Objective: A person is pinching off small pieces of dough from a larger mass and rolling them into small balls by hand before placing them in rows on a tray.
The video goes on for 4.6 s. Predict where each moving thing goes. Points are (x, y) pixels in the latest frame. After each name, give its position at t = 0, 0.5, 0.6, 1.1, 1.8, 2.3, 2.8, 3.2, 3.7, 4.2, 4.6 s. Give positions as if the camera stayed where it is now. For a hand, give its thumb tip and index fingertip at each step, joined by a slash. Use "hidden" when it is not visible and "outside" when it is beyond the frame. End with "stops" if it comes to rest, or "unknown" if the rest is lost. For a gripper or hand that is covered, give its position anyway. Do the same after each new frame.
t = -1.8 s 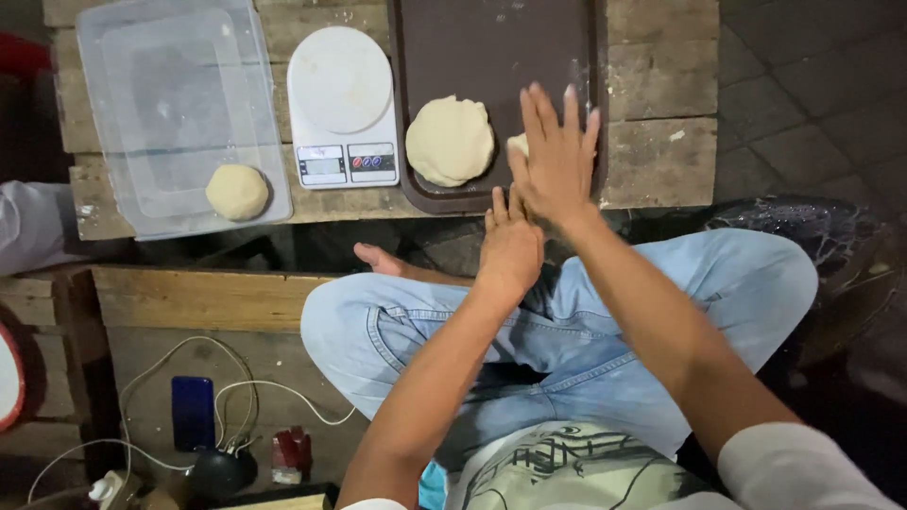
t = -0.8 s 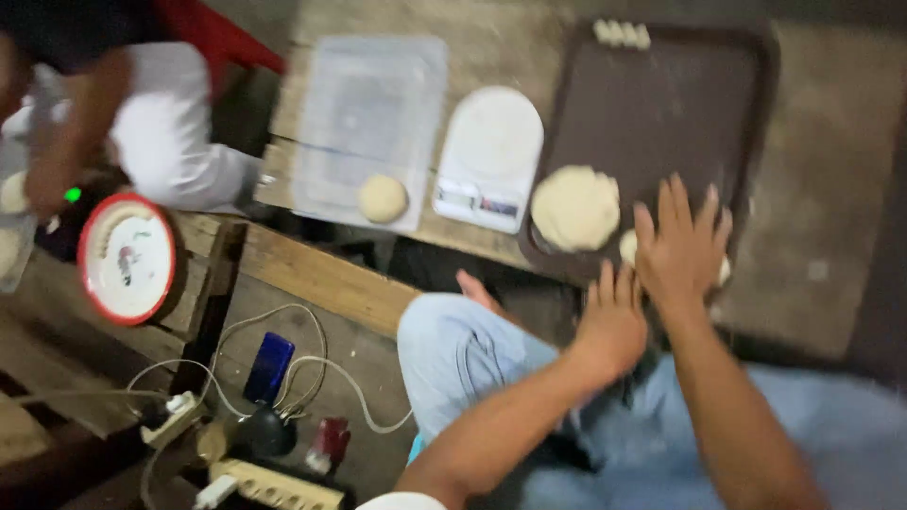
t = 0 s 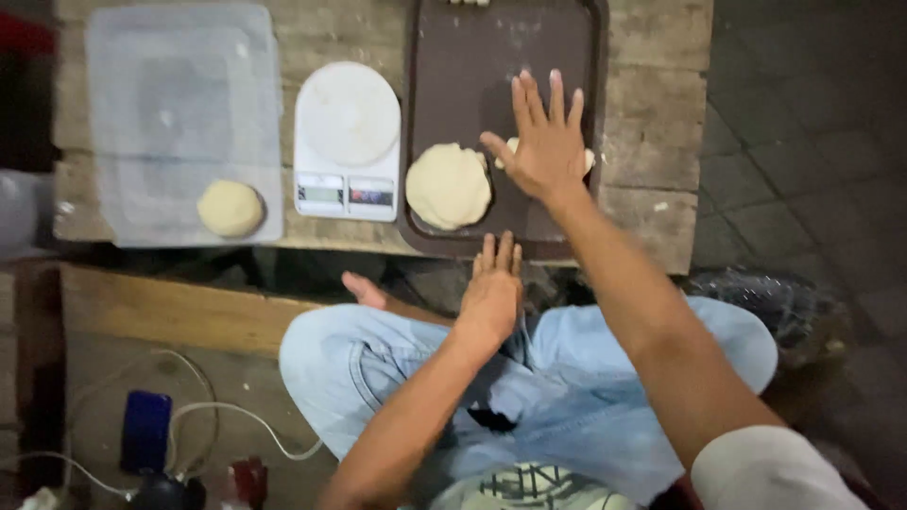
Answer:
elongated dough log: (546, 156) (531, 192) (529, 197) (536, 193) (538, 157) (533, 163) (540, 145) stops
small dough ball: hidden hidden hidden hidden hidden (573, 141) (537, 127) (378, 121) (453, 115) (543, 147) (555, 148)
left hand: (509, 288)/(511, 248) (508, 291)/(511, 251) (506, 290)/(510, 251) (508, 283)/(511, 253) (553, 182)/(569, 142) (545, 186)/(554, 138) (528, 131)/(527, 119) (365, 115)/(362, 114) (450, 118)/(447, 115) (541, 140)/(530, 137) (550, 142)/(547, 143)
right hand: (482, 142)/(518, 87) (486, 214)/(490, 179) (488, 213)/(490, 178) (573, 202)/(573, 165) (572, 167)/(578, 155) (583, 159)/(587, 140) (611, 131)/(573, 138) (606, 133)/(585, 135) (559, 161)/(557, 142) stops

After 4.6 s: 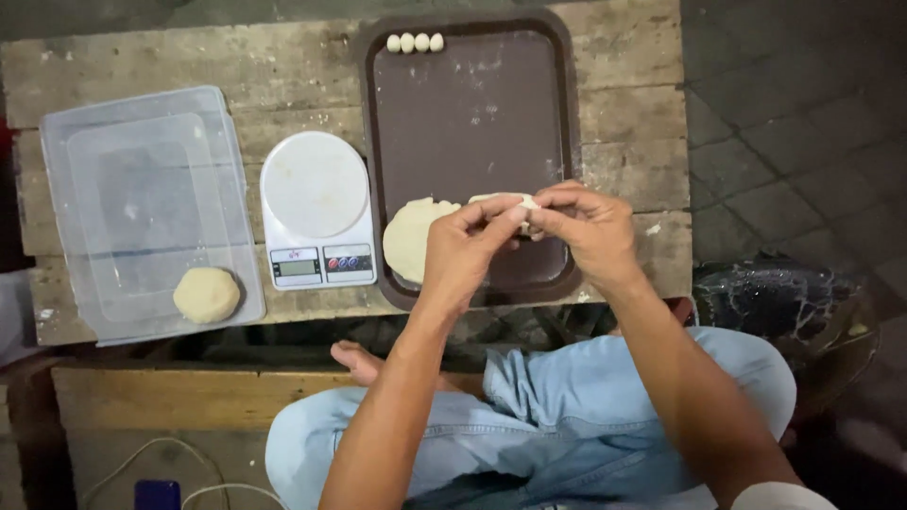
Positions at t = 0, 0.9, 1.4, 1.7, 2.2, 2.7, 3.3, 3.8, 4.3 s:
left hand: (518, 207)/(518, 203) (519, 213)/(514, 203) (508, 209)/(514, 210) (521, 208)/(520, 201) (515, 211)/(515, 208) (516, 214)/(515, 195) (512, 205)/(521, 212) (545, 242)/(559, 229) (496, 244)/(542, 199)
right hand: (531, 215)/(534, 199) (533, 213)/(536, 195) (533, 220)/(534, 196) (532, 212)/(536, 197) (545, 217)/(542, 209) (530, 220)/(535, 199) (528, 220)/(534, 201) (540, 247)/(535, 171) (473, 319)/(468, 247)

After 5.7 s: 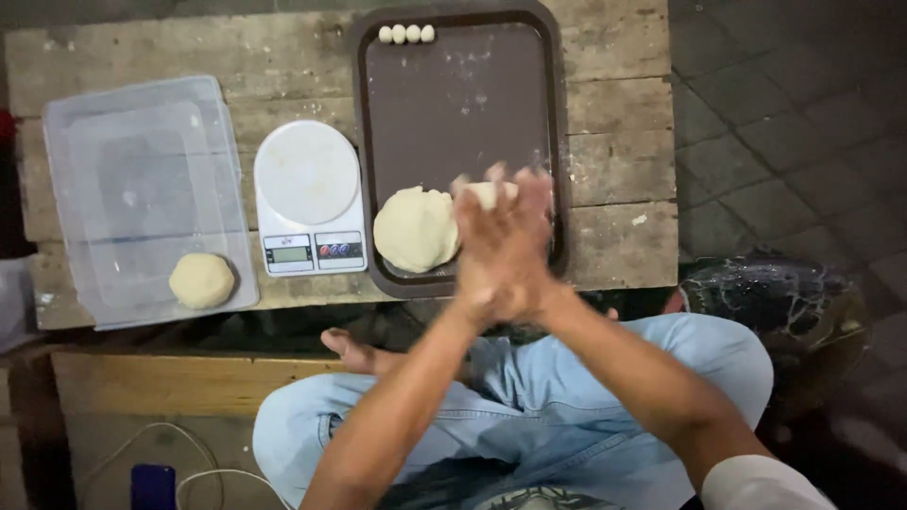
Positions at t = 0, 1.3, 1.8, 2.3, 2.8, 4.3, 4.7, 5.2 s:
small dough ball: hidden (516, 231) (461, 104) (461, 43) (459, 47) hidden hidden hidden
small dough ball: hidden hidden hidden hidden hidden (519, 176) (432, 157) (319, 174)
left hand: (525, 251)/(537, 247) (494, 211)/(523, 205) (465, 112)/(462, 91) (457, 50)/(462, 32) (442, 54)/(442, 18) (521, 206)/(504, 167) (433, 163)/(429, 153) (304, 172)/(292, 162)
right hand: (510, 287)/(486, 194) (568, 205)/(584, 116) (659, 143)/(648, 92) (661, 124)/(645, 85) (587, 157)/(588, 128) (540, 177)/(531, 164) (552, 164)/(519, 155) (552, 156)/(527, 154)

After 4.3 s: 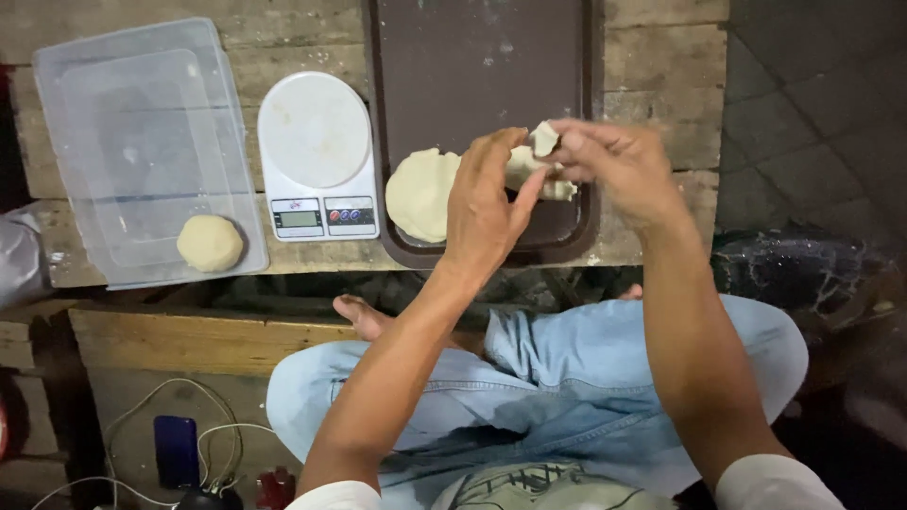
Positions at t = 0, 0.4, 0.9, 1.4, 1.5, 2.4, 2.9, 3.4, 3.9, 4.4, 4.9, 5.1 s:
small dough ball: (544, 139) (443, 116) (317, 132) (507, 151) (515, 154) (523, 167) (534, 172) (525, 163) (531, 173) (538, 164) (531, 176) (531, 179)
left hand: (545, 176)/(528, 129) (445, 124)/(441, 112) (300, 130)/(286, 118) (490, 154)/(485, 145) (504, 157)/(497, 146) (509, 163)/(512, 153) (525, 180)/(520, 157) (523, 171)/(513, 156) (514, 163)/(513, 164) (522, 158)/(521, 155) (516, 156)/(525, 170) (522, 153)/(530, 182)
right hand: (570, 142)/(559, 125) (586, 128)/(546, 114) (587, 118)/(555, 113) (515, 174)/(524, 142) (522, 171)/(528, 148) (529, 164)/(536, 140) (549, 161)/(545, 159) (539, 158)/(540, 151) (533, 180)/(539, 155) (539, 166)/(543, 160) (536, 178)/(542, 151) (534, 184)/(542, 169)

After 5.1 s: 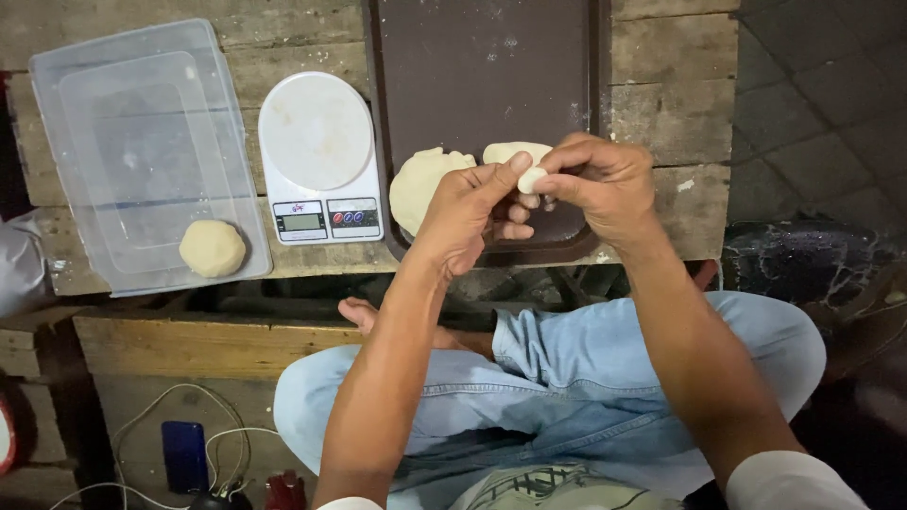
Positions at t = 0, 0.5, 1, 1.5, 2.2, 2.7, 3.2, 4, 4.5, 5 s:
small dough ball: (531, 180) (536, 149) (552, 155) (546, 162) hidden hidden hidden hidden hidden hidden
left hand: (523, 155)/(531, 184) (533, 159)/(528, 144) (542, 159)/(543, 125) (533, 151)/(546, 161) (532, 196)/(555, 174) (531, 200)/(564, 175) (509, 218)/(554, 149) (524, 208)/(544, 144) (545, 228)/(560, 201) (487, 168)/(549, 145)
right hand: (535, 186)/(543, 170) (543, 149)/(547, 148) (558, 157)/(569, 136) (535, 185)/(550, 160) (520, 171)/(562, 104) (581, 259)/(561, 143) (505, 285)/(521, 189) (507, 285)/(527, 173) (535, 264)/(548, 166) (492, 250)/(511, 173)

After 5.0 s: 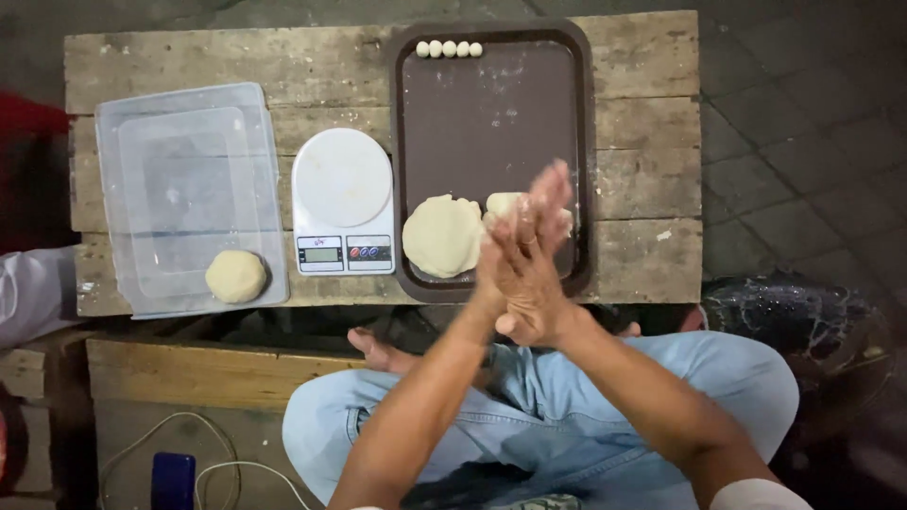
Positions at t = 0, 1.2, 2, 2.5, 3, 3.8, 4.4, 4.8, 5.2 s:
small dough ball: hidden (520, 225) (533, 88) (484, 38) stops
left hand: (496, 200)/(548, 181) (534, 232)/(527, 203) (536, 298)/(532, 271) (544, 283)/(539, 280) stops
right hand: (498, 269)/(517, 203) (543, 204)/(538, 178) (516, 101)/(519, 75) (501, 53)/(496, 24) (492, 58)/(487, 42) (488, 62)/(480, 36) (508, 47)/(492, 17) (494, 51)/(495, 25) (489, 53)/(484, 24)

